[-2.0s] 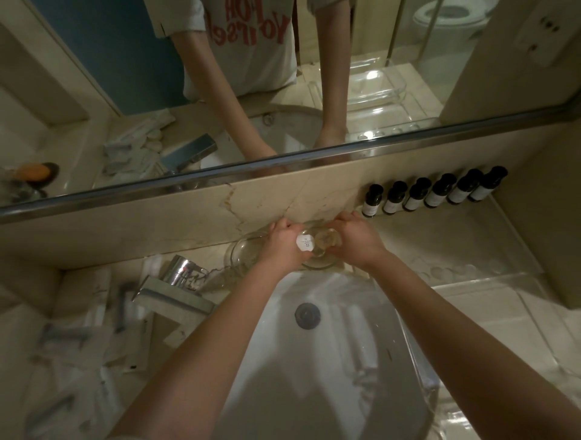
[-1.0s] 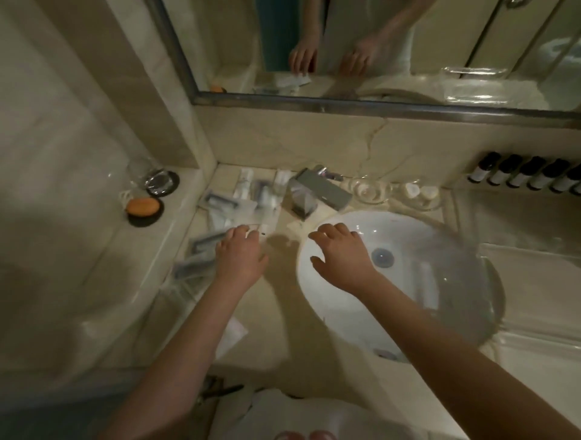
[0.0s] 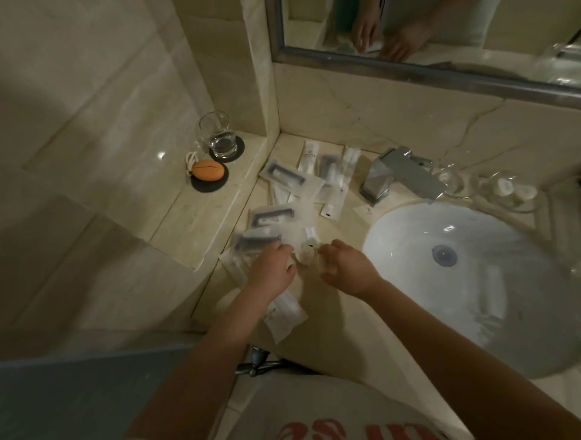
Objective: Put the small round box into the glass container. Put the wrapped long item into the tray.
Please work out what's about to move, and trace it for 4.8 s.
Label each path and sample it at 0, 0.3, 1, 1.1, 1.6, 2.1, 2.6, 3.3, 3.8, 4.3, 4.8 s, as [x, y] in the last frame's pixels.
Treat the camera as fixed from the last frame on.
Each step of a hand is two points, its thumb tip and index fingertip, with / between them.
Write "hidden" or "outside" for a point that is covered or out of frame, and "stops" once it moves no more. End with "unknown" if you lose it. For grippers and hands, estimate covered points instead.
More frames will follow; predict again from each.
small round white box: hidden [313, 256] [402, 222] [433, 201] [477, 163] [451, 178] [445, 179] stops
small round white box: [322, 259] [364, 261] [449, 242] [471, 232] [505, 188] [486, 177] [462, 179] stops
left hand: [294, 260]/[293, 244] [315, 261]/[305, 244] [410, 228]/[398, 205] [440, 212]/[430, 190] [482, 174]/[477, 157] [449, 183]/[449, 169] [447, 178]/[441, 167] [447, 183]/[440, 167] [458, 158]/[446, 144] [403, 195]/[395, 168] [272, 250]/[256, 234]
right hand: [322, 273]/[319, 250] [356, 270]/[356, 248] [438, 252]/[440, 236] [460, 242]/[462, 223] [494, 200]/[501, 179] [483, 183]/[487, 165] [466, 201]/[471, 184] [464, 190]/[467, 174] [502, 170]/[511, 150] [446, 212]/[452, 188] [327, 248]/[325, 223]

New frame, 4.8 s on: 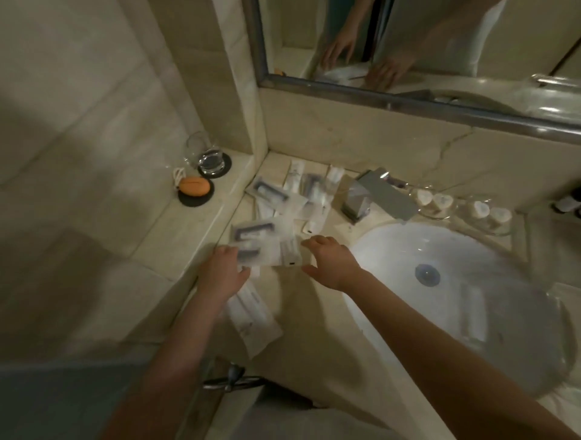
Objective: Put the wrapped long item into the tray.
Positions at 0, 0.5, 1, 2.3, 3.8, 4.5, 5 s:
wrapped razor kit: [259, 230] [253, 232] [260, 214] [576, 294] outside outside outside
wrapped razor kit: [254, 256] [246, 258] [246, 256] [484, 264] [571, 245] outside outside
left hand: [250, 265]/[236, 249] [247, 262]/[239, 243] [252, 265]/[238, 252] [484, 279]/[458, 271] [566, 262]/[540, 248] outside outside
right hand: [303, 265]/[303, 240] [256, 231]/[262, 217] [260, 223]/[267, 222] [553, 307]/[556, 310] outside outside outside

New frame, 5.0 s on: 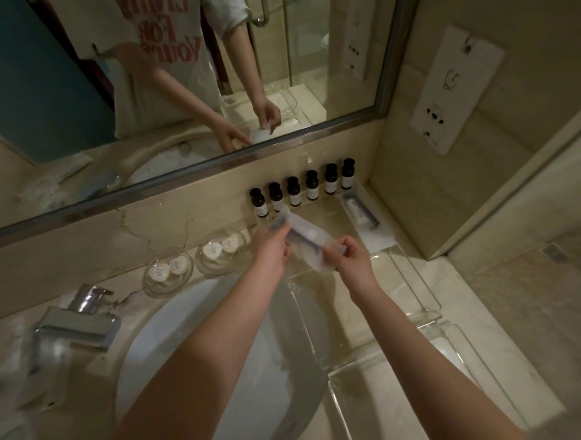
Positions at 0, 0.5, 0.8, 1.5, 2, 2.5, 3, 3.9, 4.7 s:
wrapped razor kit: [366, 218] [359, 209] [357, 208] [356, 208] [364, 216] stops
wrapped razor kit: [307, 239] [332, 239] [328, 230] [332, 222] [336, 217] stops
wrapped razor kit: [38, 347] [38, 347] [38, 347] [38, 347] [38, 347] [38, 347] [38, 347] [31, 339] outside
left hand: [291, 222]/[285, 230] [327, 217]/[305, 207] [352, 269]/[337, 222] [356, 253]/[339, 216] [291, 274]/[271, 238] [139, 402]/[123, 367] outside outside outside
right hand: [325, 248]/[331, 253] [363, 226]/[359, 205] [361, 231]/[355, 207] [362, 224]/[355, 208] [320, 267]/[322, 238] [174, 395]/[174, 357] outside/[12, 411] [20, 362]/[51, 334] outside

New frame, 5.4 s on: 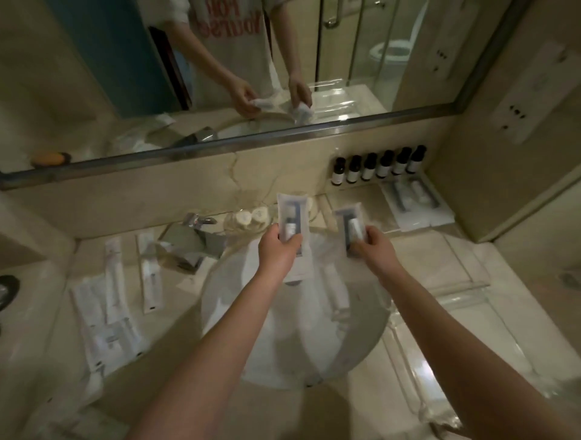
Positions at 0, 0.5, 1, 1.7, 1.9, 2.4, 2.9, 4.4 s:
wrapped razor kit: [293, 230] [339, 210] [349, 209] [354, 209] stops
wrapped razor kit: [352, 231] [373, 204] [374, 203] [373, 201] [374, 200] stops
long white wrapped packet: [104, 438] [104, 438] [104, 438] [104, 438] [104, 438] [104, 438] [104, 438] [73, 405]
left hand: [299, 235]/[294, 232] [344, 212]/[335, 205] [355, 207]/[336, 199] [361, 209]/[345, 199] [363, 210]/[347, 198] [353, 212]/[333, 196] [271, 282]/[254, 259] outside
right hand: [352, 245]/[353, 238] [376, 206]/[384, 195] [374, 215]/[377, 199] [375, 205]/[372, 193] [379, 205]/[375, 193] [380, 205]/[380, 190] [307, 274]/[307, 249] [121, 412]/[125, 408]

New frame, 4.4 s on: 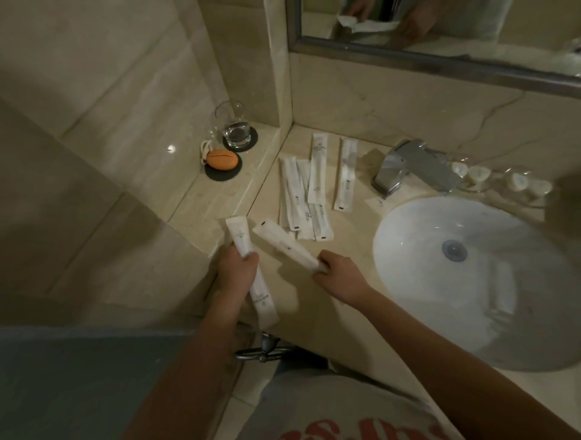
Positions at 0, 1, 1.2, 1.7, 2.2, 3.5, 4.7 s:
long white wrapped packet: [290, 247] outside outside outside outside outside outside
long white wrapped packet: [251, 272] outside outside outside outside outside outside
left hand: [254, 253]/[247, 252] [526, 271]/[509, 266] [573, 291]/[560, 283] outside outside outside outside
right hand: [317, 273]/[322, 272] outside outside outside outside outside outside

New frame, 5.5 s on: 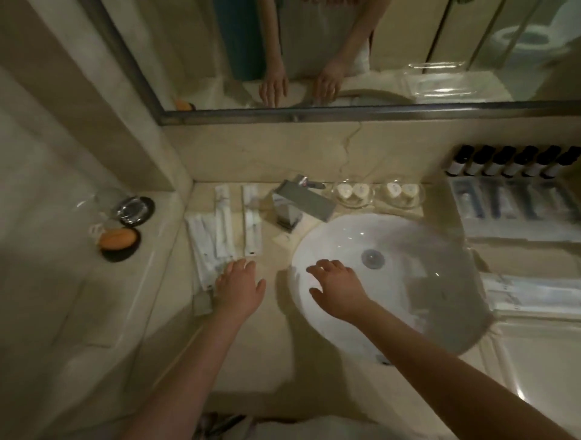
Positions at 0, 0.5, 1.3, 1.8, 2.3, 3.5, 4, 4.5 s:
long white wrapped packet: [252, 220] [247, 215] [241, 212] [264, 218] [343, 236] [539, 263] [539, 266] outside
long white wrapped packet: [223, 220] [223, 220] [224, 219] [208, 200] [281, 218] [452, 227] [457, 234] [477, 244]
left hand: [264, 277]/[252, 259] [202, 244]/[189, 240] [230, 212]/[217, 215] [215, 200]/[213, 194] [304, 207]/[299, 212] [460, 230]/[462, 241] [464, 234]/[469, 241] [490, 250]/[487, 253]
right hand: [310, 285]/[307, 264] [247, 232]/[252, 218] [253, 220]/[256, 218] [266, 219]/[268, 220] [367, 257]/[360, 251] [539, 263]/[527, 257] [510, 271]/[505, 264] [537, 230]/[545, 210]

